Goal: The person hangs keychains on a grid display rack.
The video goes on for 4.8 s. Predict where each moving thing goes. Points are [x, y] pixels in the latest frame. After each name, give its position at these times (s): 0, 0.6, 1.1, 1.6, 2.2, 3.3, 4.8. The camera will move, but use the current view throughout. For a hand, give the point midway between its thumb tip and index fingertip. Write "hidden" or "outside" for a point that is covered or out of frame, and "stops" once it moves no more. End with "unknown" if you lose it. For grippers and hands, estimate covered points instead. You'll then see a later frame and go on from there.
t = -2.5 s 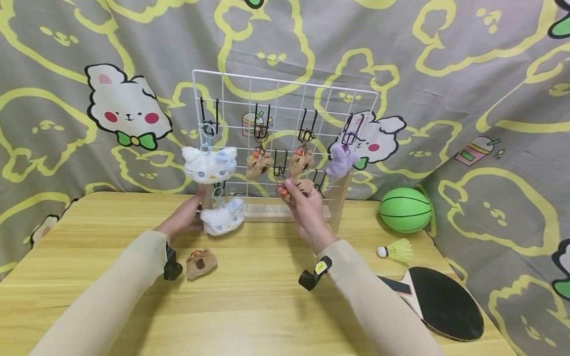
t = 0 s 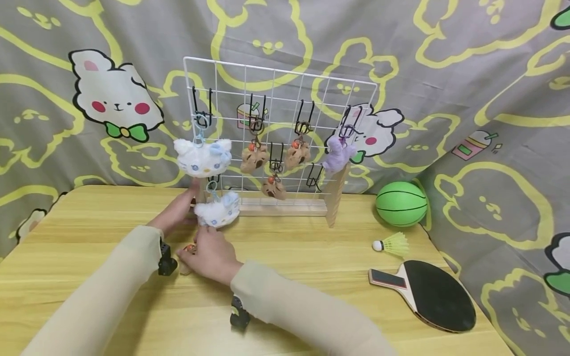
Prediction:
brown capybara plush keychain: [187, 260] [194, 258] [202, 268] [243, 286] [284, 272] [323, 219] [313, 209]
right hand: [185, 251] [191, 263] [199, 274] [233, 276] [274, 258] [319, 205] [320, 195]

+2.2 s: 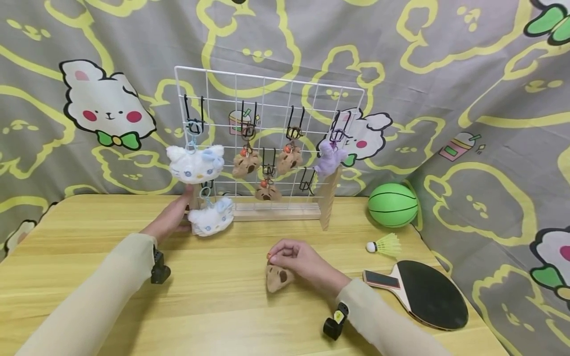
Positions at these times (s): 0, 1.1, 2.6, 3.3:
brown capybara plush keychain: [279, 276] [317, 222] [306, 212] [303, 207]
right hand: [268, 261] [312, 208] [313, 198] [315, 203]

